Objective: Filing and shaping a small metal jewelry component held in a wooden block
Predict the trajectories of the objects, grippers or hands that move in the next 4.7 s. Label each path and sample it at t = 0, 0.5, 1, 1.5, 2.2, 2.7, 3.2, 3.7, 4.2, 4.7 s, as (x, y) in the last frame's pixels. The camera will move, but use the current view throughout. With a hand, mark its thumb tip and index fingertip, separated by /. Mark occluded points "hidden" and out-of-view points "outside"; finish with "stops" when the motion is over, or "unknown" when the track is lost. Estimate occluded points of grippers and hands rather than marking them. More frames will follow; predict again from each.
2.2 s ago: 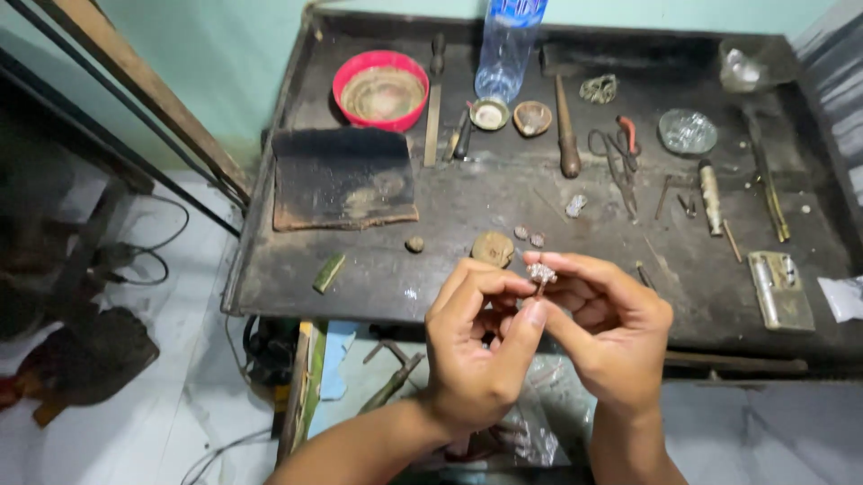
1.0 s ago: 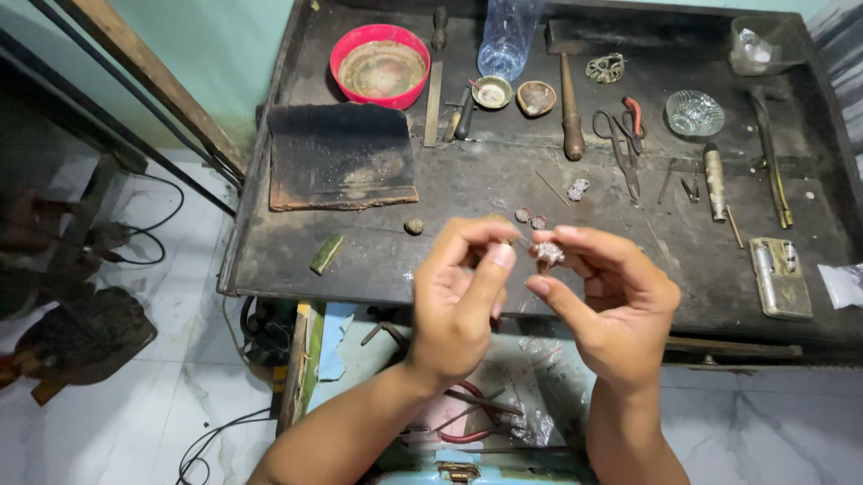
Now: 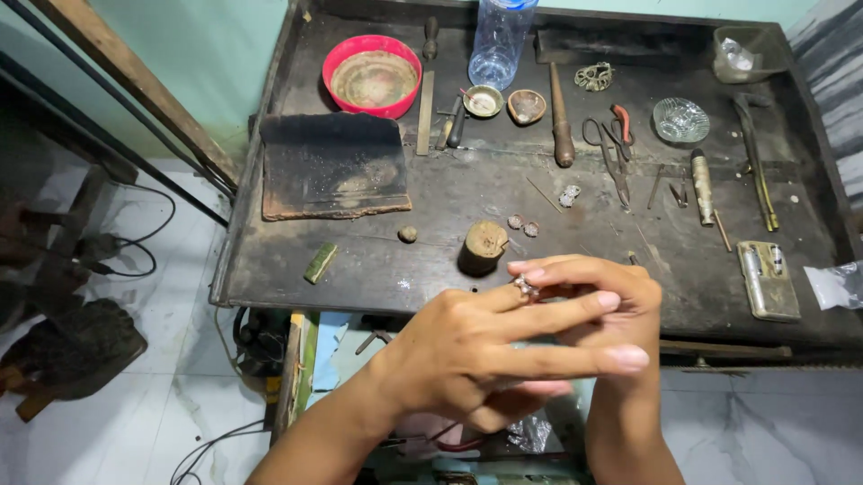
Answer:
silver flower cluster ring: (525, 286) (536, 296) (535, 295) (541, 293) (541, 295) (594, 264) (569, 272) (537, 285) (549, 284) (550, 277)
left hand: (565, 377)/(620, 363) (571, 393)/(636, 395) (537, 390)/(627, 385) (564, 383)/(625, 376) (563, 389)/(615, 374) (549, 385)/(589, 352) (550, 379)/(590, 354) (557, 381)/(603, 362) (494, 349)/(516, 328) (523, 352)/(547, 337)
right hand: (538, 288)/(538, 288) (531, 317)/(545, 288) (530, 309)/(546, 291) (534, 308)/(549, 274) (529, 310)/(547, 288) (577, 283)/(599, 248) (561, 292)/(582, 250) (528, 314)/(548, 271) (540, 308)/(557, 273) (535, 302)/(564, 267)

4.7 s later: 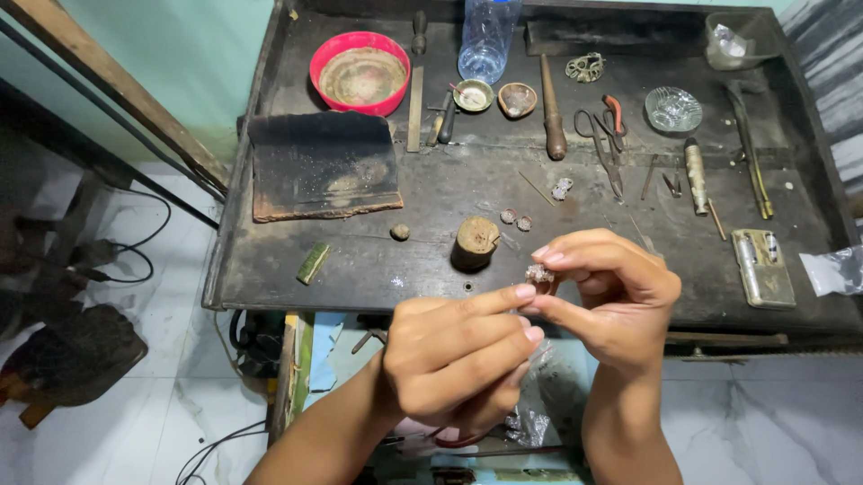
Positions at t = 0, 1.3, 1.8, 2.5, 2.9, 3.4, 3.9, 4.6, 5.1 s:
silver flower cluster ring: (539, 276) (517, 276) (517, 290) (459, 238) (475, 235) (498, 276) (504, 283) (480, 275) (473, 253)
silver flower cluster ring: (523, 224) hidden hidden hidden (541, 228) (538, 281) (532, 288) (504, 273) (496, 250)
silver flower cluster ring: (507, 216) (507, 216) (507, 216) (507, 216) (507, 216) (507, 216) (507, 216) (529, 225) (546, 232)
left hand: (510, 355)/(534, 339) (462, 339)/(461, 224) (421, 318)/(449, 192) (374, 252)/(382, 156) (407, 255)/(415, 164) (427, 303)/(446, 190) (435, 302)/(458, 194) (396, 339)/(430, 215) (398, 310)/(416, 193)
right hand: (525, 302)/(554, 266) (506, 289)/(523, 259) (514, 303)/(543, 241) (519, 230)/(523, 194) (529, 237)/(559, 193) (525, 305)/(570, 239) (523, 321)/(572, 246) (513, 237)/(493, 218) (537, 248)/(559, 234)

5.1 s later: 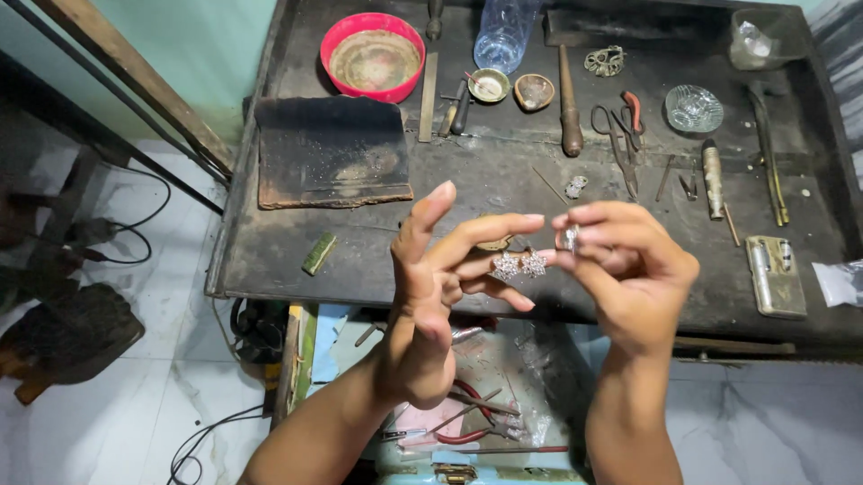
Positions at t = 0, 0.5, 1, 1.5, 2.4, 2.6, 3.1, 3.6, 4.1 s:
silver flower cluster ring: (506, 265) (515, 281) (515, 280) (510, 266) (502, 258) (507, 260) (520, 265) (521, 263) (505, 266)
silver flower cluster ring: (533, 264) (544, 280) (544, 279) (534, 266) (526, 255) (529, 258) (545, 265) (544, 263) (518, 267)
silver flower cluster ring: (569, 238) (575, 285) (574, 283) (559, 270) (547, 256) (551, 260) (573, 268) (556, 270) (541, 271)
left hand: (426, 326)/(444, 196) (430, 336)/(451, 203) (436, 327)/(453, 197) (431, 263)/(445, 161) (427, 238)/(449, 157) (436, 240)/(459, 163) (450, 235)/(467, 162) (462, 236)/(465, 166) (473, 264)/(477, 193)
right hand: (557, 254)/(582, 242) (563, 299)/(608, 248) (553, 296)/(593, 242) (537, 284)/(554, 258) (506, 294)/(526, 224) (505, 285)/(531, 225) (508, 283)/(517, 251) (507, 290)/(511, 245) outside

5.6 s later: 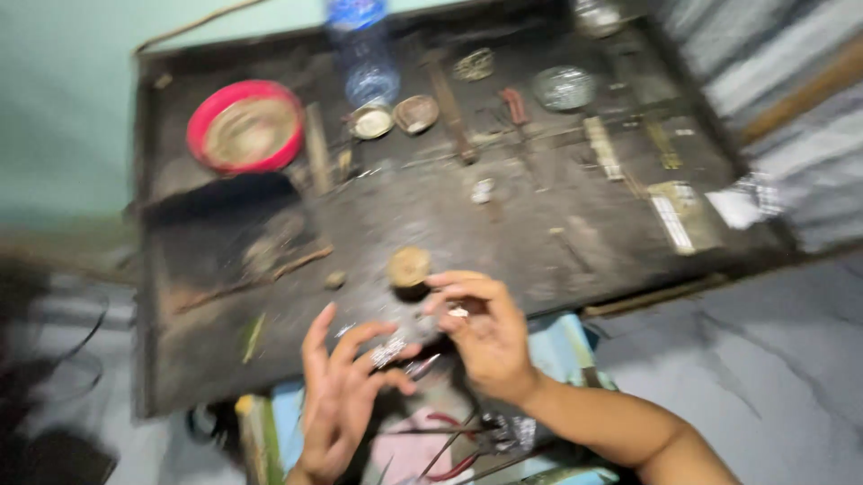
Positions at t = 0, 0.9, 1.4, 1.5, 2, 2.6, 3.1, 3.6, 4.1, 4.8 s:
silver flower cluster ring: (382, 356) (373, 360) (383, 368) (383, 369) (379, 366) (382, 365) (389, 359) (401, 358) stops
silver flower cluster ring: (395, 348) (388, 349) (399, 359) (399, 362) (399, 362) (400, 363) (406, 358) (416, 358) stops
left hand: (331, 395)/(331, 310) (349, 427)/(330, 323) (362, 430)/(345, 328) (361, 432)/(345, 329) (336, 421)/(331, 320) (339, 432)/(339, 324) (355, 428)/(349, 325) (336, 400)/(345, 315) (326, 365)/(351, 308) (326, 347)/(364, 309)
right hand: (448, 319)/(450, 296) (399, 360)/(402, 340) (402, 369)/(402, 337) (403, 370)/(404, 338) (408, 368)/(408, 335) (400, 374)/(399, 348) (395, 370)/(386, 348) (404, 364)/(393, 349) stops

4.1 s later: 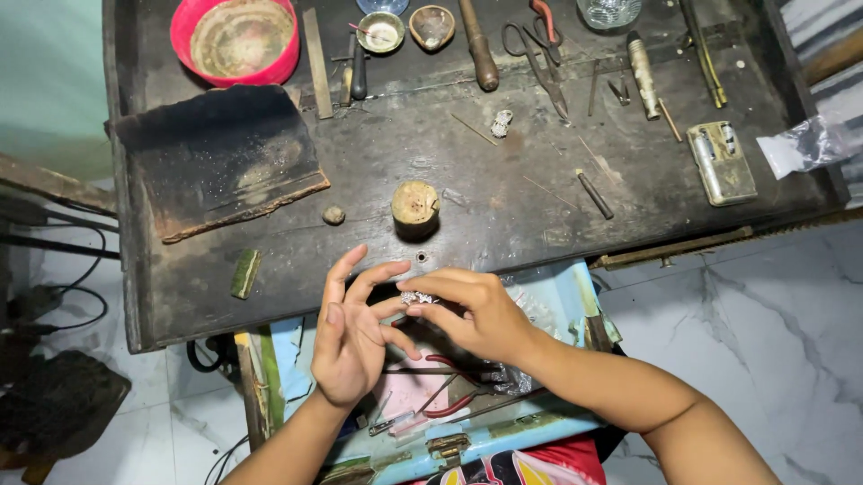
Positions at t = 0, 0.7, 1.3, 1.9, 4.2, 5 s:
silver flower cluster ring: (409, 298) (415, 301) (483, 220) (478, 223) (487, 222) (487, 222)
silver flower cluster ring: (423, 299) (429, 301) (493, 221) (492, 222) (499, 226) (499, 226)
left hand: (335, 307)/(362, 248) (335, 288)/(376, 250) (26, 266)/outside (74, 212)/(90, 229) unknown
right hand: (412, 308)/(405, 287) (417, 312)/(407, 290) (478, 228)/(474, 206) (478, 237)/(481, 188) (448, 362)/(421, 268) (504, 281)/(501, 250)

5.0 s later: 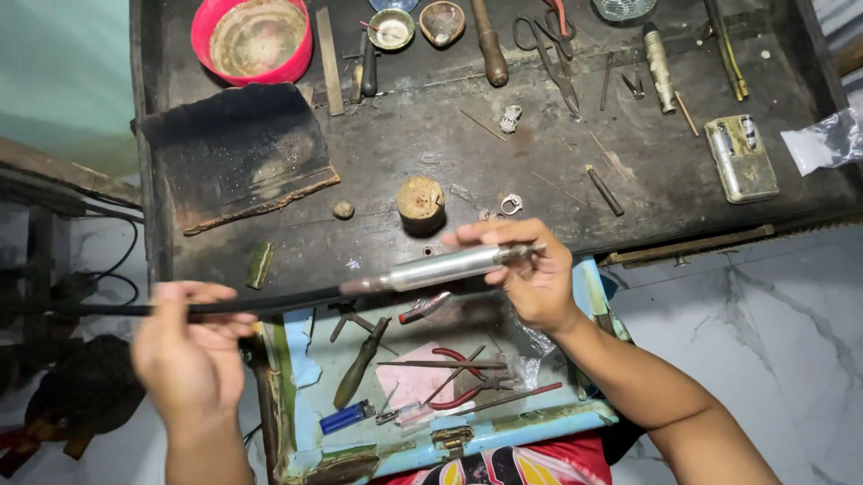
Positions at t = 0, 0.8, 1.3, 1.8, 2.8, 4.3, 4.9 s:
silver flower cluster ring: (485, 217) (485, 217) (485, 217) (485, 217) (478, 223) (467, 237) (470, 233)
flex-shaft rotary tool handpiece: (448, 267) (437, 299) (446, 273) (429, 284) hidden hidden hidden
left hand: (161, 290)/(200, 295) (360, 239)/(367, 240) (447, 303)/(437, 254) (431, 308)/(416, 259) (253, 380)/(262, 366) (448, 363)/(445, 357) (424, 375)/(435, 374)
right hand: (492, 276)/(491, 246) (481, 283)/(467, 252) (473, 270)/(468, 245) (461, 277)/(479, 271) (473, 228)/(462, 211) (461, 247)/(476, 227) (461, 244)/(480, 231)

